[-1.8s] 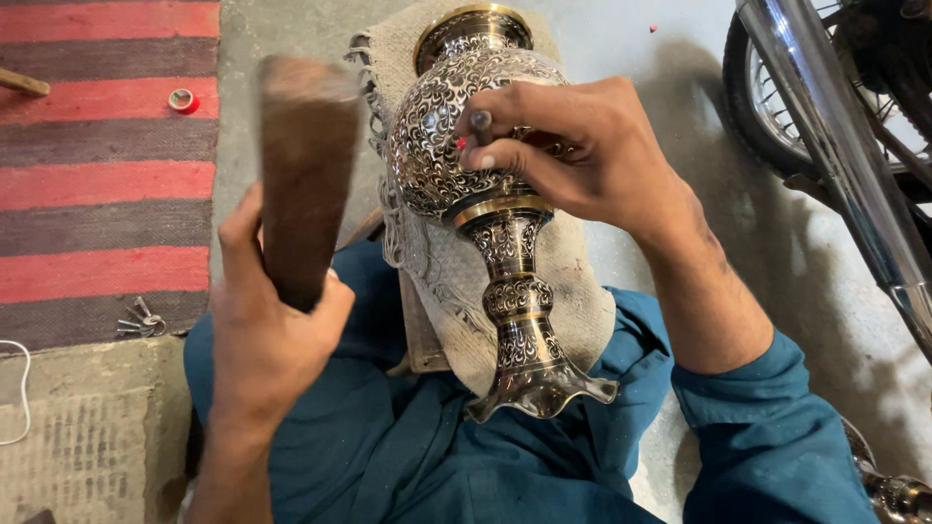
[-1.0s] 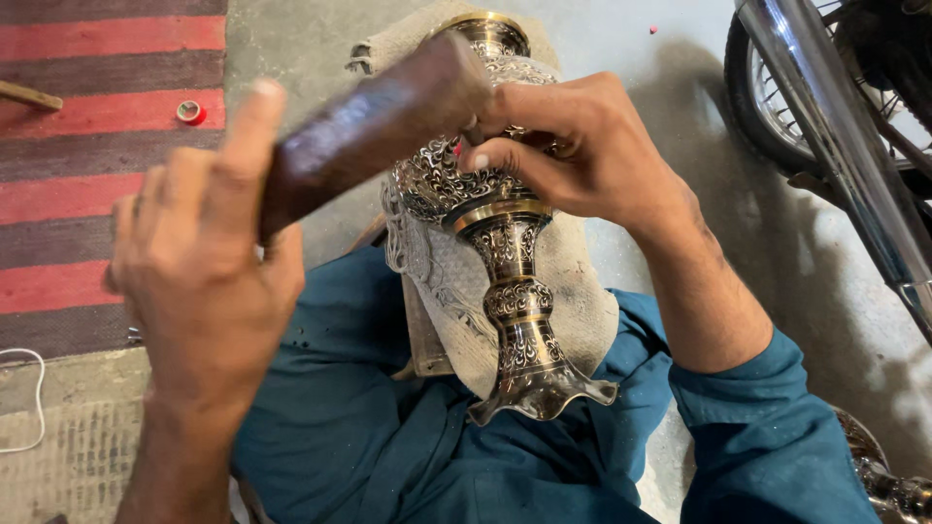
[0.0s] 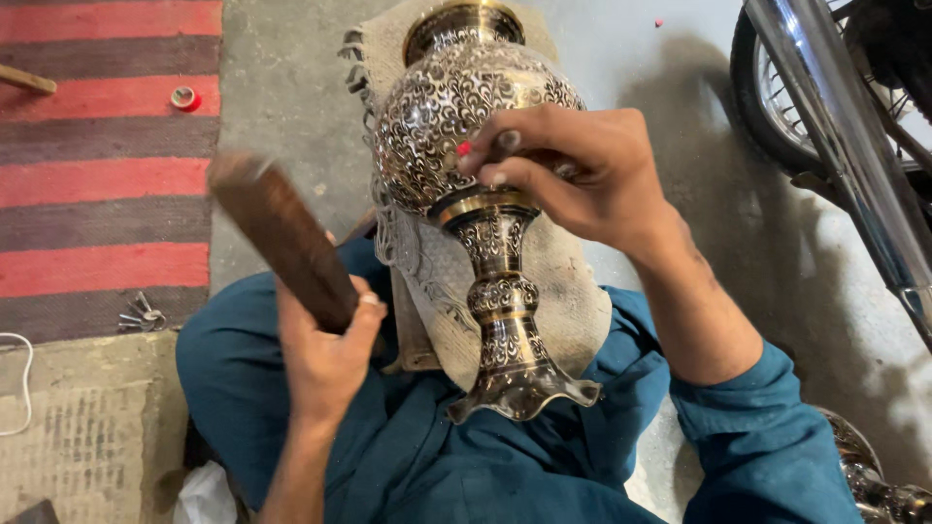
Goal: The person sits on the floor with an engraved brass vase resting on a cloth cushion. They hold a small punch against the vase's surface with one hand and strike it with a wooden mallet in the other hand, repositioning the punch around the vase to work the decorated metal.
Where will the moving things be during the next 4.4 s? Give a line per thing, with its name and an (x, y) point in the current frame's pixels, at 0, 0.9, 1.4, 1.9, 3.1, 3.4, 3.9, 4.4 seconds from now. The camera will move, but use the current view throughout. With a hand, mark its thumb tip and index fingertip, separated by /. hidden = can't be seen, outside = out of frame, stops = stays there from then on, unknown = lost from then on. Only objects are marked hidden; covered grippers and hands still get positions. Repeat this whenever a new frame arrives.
wooden mallet: (288, 245) (355, 148) (360, 193) (341, 183) (340, 194) (334, 174) (301, 162) (315, 155)
small metal punch: (502, 147) (492, 150) hidden hidden hidden (484, 159) stops
left hand: (371, 302)/(330, 262) (282, 251)/(282, 154) (288, 229)/(292, 131) (269, 209)/(292, 121) (280, 226)/(278, 152) (286, 245)/(248, 159) (282, 223)/(285, 152) (297, 241)/(219, 169)
right hand: (487, 168)/(480, 137) (486, 167)/(488, 143) (485, 166)/(498, 154) (488, 166)/(483, 148) (478, 180)/(477, 158) stops

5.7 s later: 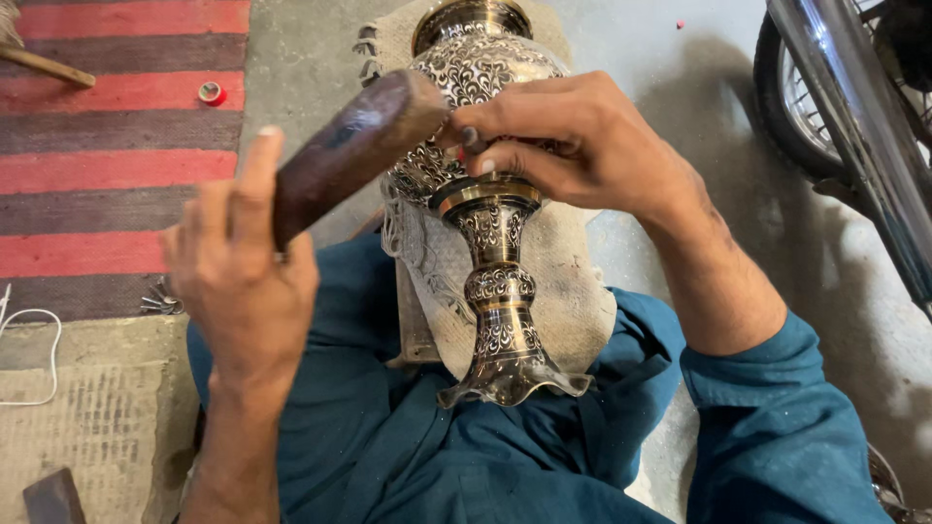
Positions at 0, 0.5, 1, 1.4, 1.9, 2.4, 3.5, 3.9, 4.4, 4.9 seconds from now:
wooden mallet: (342, 160) (367, 176) (324, 174) (296, 258) (262, 220) (302, 143) (254, 120) (327, 120) (337, 137) (319, 109)
small metal punch: (472, 141) (474, 139) (476, 137) (565, 80) (484, 107) (474, 120) (465, 116) (474, 98) (472, 114) (501, 108)
left hand: (283, 220)/(263, 146) (298, 224)/(246, 165) (279, 233)/(255, 151) (395, 275)/(359, 242) (353, 285)/(300, 244) (301, 231)/(234, 135) (253, 207)/(225, 100) (257, 184)/(240, 80) (285, 208)/(259, 87) (310, 212)/(259, 105)
right hand: (476, 168)/(449, 122) (481, 165)/(462, 132) (480, 159)/(467, 129) (542, 95)/(547, 45) (477, 132)/(469, 101) (470, 141)/(473, 113) (461, 142)/(459, 103) (462, 129)/(462, 100) (470, 135)/(460, 93) (487, 128)/(484, 92)

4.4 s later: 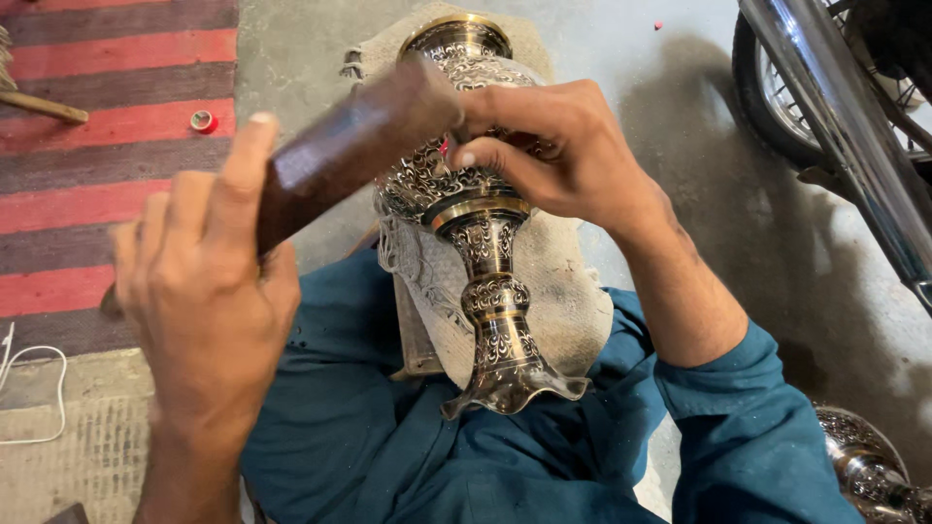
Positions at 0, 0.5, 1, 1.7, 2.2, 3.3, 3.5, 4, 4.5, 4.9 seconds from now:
wooden mallet: (328, 163) (308, 137) (387, 116) (320, 98) (292, 102) (326, 100) (153, 192) (273, 230) (192, 147) (327, 126)
small metal punch: (462, 131) (490, 123) (488, 129) (485, 126) (484, 124) (494, 114) (575, 56) (452, 102) (447, 114) (446, 111)
left hand: (279, 236)/(246, 120) (304, 239)/(247, 139) (291, 191)/(297, 60) (288, 198)/(289, 61) (262, 187)/(284, 71) (235, 188)/(204, 51) (325, 254)/(260, 202) (352, 282)/(311, 246) (291, 233)/(201, 172) (269, 206)/(262, 98)
right hand: (460, 152)/(448, 111) (477, 144)/(472, 109) (479, 146)/(477, 124) (477, 146)/(474, 122) (476, 148)/(474, 121) (490, 137)/(482, 107) (551, 82)/(545, 48) (457, 132)/(441, 88) (456, 149)/(441, 102) (455, 141)/(440, 107)

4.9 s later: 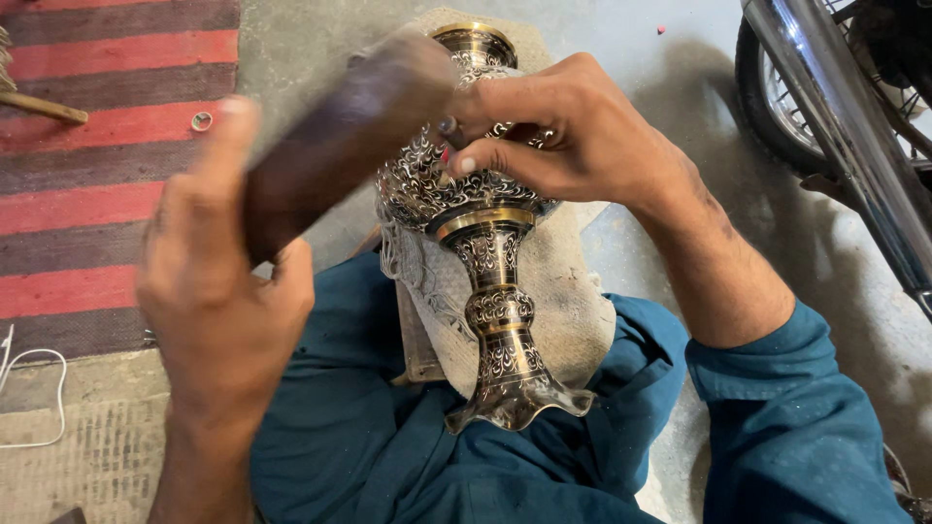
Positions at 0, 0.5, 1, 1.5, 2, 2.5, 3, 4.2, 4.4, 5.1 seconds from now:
wooden mallet: (335, 148) (259, 144) (307, 246) (245, 133) (321, 91) (249, 76) (315, 104) (237, 91) (221, 77) (221, 58)
small metal punch: (454, 135) (453, 129) (463, 84) (457, 92) (453, 95) (453, 89) (456, 92) (456, 74) (452, 81) (448, 85)
left hand: (276, 226)/(271, 125) (270, 231)/(256, 117) (393, 279)/(351, 231) (298, 241)/(236, 152) (266, 189)/(217, 39) (267, 189)/(195, 55) (252, 183)/(243, 73) (261, 207)/(206, 105) (287, 213)/(225, 115) (250, 163)/(177, 16)
right hand: (463, 165)/(448, 131) (463, 161)/(446, 121) (463, 112)/(453, 83) (456, 127)/(456, 75) (454, 130)/(463, 101) (456, 121)/(449, 76) (455, 122)/(438, 67) (456, 107)/(439, 66) (456, 117)/(442, 55) (452, 118)/(439, 68)

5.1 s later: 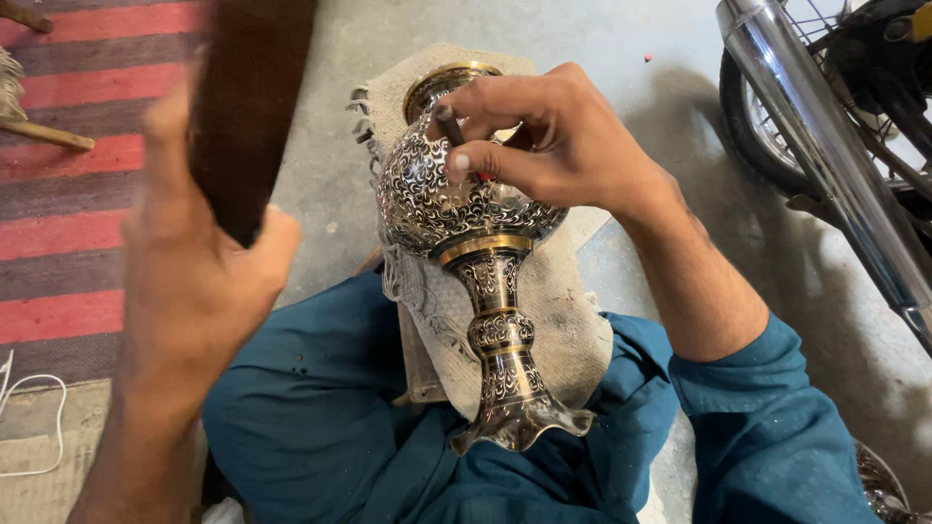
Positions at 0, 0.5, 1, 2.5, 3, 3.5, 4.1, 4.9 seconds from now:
wooden mallet: (248, 116) (248, 119) (313, 139) (393, 390) (393, 390) (393, 390) (298, 378) (335, 324)
small metal punch: (453, 132) (451, 130) (451, 131) (586, 307) (624, 311) (569, 196) (471, 207) (473, 203)
left hand: (269, 208)/(208, 80) (274, 207)/(212, 86) (256, 217)/(254, 108) (502, 438)/(482, 366) (578, 423)/(554, 416) (396, 378)/(362, 331) (367, 375)/(320, 340) (295, 266)/(297, 208)
right hand: (456, 162)/(444, 116) (454, 161)/(435, 113) (451, 161)/(432, 129) (605, 310)/(597, 282) (634, 331)/(621, 295) (560, 211)/(561, 171) (468, 221)/(457, 189) (470, 220)/(462, 201)

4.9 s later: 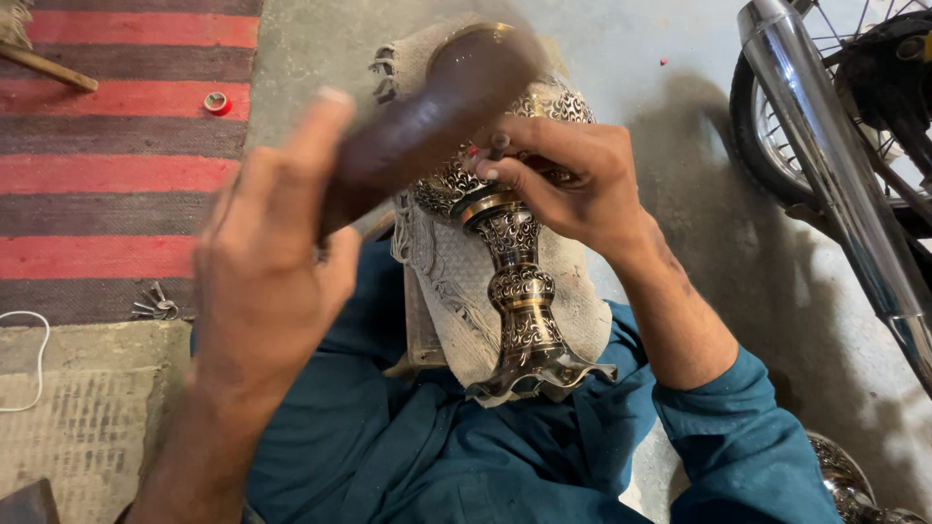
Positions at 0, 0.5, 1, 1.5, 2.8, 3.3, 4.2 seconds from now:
wooden mallet: (408, 138) (361, 163) (360, 161) (395, 155) (430, 190) (376, 241) (495, 204)
left hand: (315, 186)/(333, 108) (312, 175)/(333, 95) (308, 172)/(338, 100) (310, 195)/(319, 108) (327, 233)/(304, 152) (353, 282)/(293, 224) (343, 258)/(324, 191)

